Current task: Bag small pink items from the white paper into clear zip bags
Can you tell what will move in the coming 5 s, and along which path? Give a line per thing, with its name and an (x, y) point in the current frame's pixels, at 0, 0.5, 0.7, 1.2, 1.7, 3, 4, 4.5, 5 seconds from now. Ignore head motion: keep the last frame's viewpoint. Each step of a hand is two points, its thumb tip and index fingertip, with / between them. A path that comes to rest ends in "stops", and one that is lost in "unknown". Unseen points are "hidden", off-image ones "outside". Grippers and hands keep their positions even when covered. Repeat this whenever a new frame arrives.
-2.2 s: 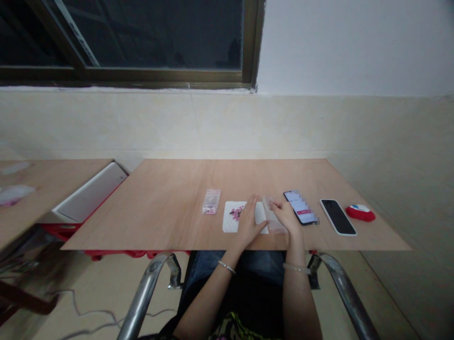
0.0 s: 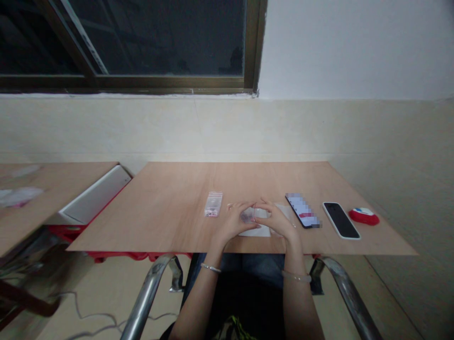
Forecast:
small clear zip bag: (248, 215) (234, 208) (232, 208) (235, 210) (235, 210) (230, 209) (232, 212) stops
left hand: (259, 226)/(257, 204) (246, 211)/(241, 198) (240, 206)/(238, 202) (243, 212)/(240, 201) (243, 216)/(240, 203) (240, 213)/(236, 201) (242, 216)/(239, 204) (240, 213)/(239, 204) (242, 216)/(241, 207)
right hand: (254, 218)/(251, 207) (256, 208)/(254, 205) (256, 216)/(256, 213) (250, 222)/(249, 219) (250, 221)/(250, 220) (247, 212)/(246, 212) (251, 202)/(249, 200) (252, 212)/(251, 214) unknown

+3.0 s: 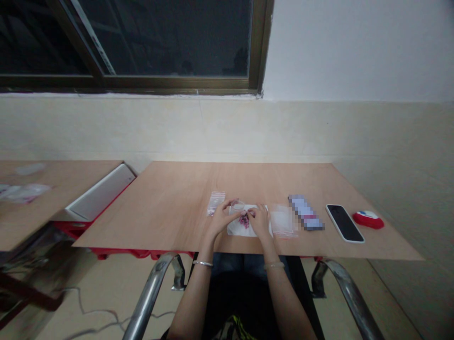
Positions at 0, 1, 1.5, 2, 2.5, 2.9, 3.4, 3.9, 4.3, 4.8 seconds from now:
left hand: (243, 213)/(240, 201) (246, 216)/(242, 204) (244, 213)/(243, 204) (246, 216)/(245, 207) (245, 217)/(245, 206) (245, 216)/(244, 206) (245, 216)/(244, 207) (245, 217)/(245, 207) (249, 221)/(250, 209) (249, 220)/(247, 209)
right hand: (249, 212)/(249, 212) (255, 202)/(252, 200) (255, 212)/(254, 214) unknown

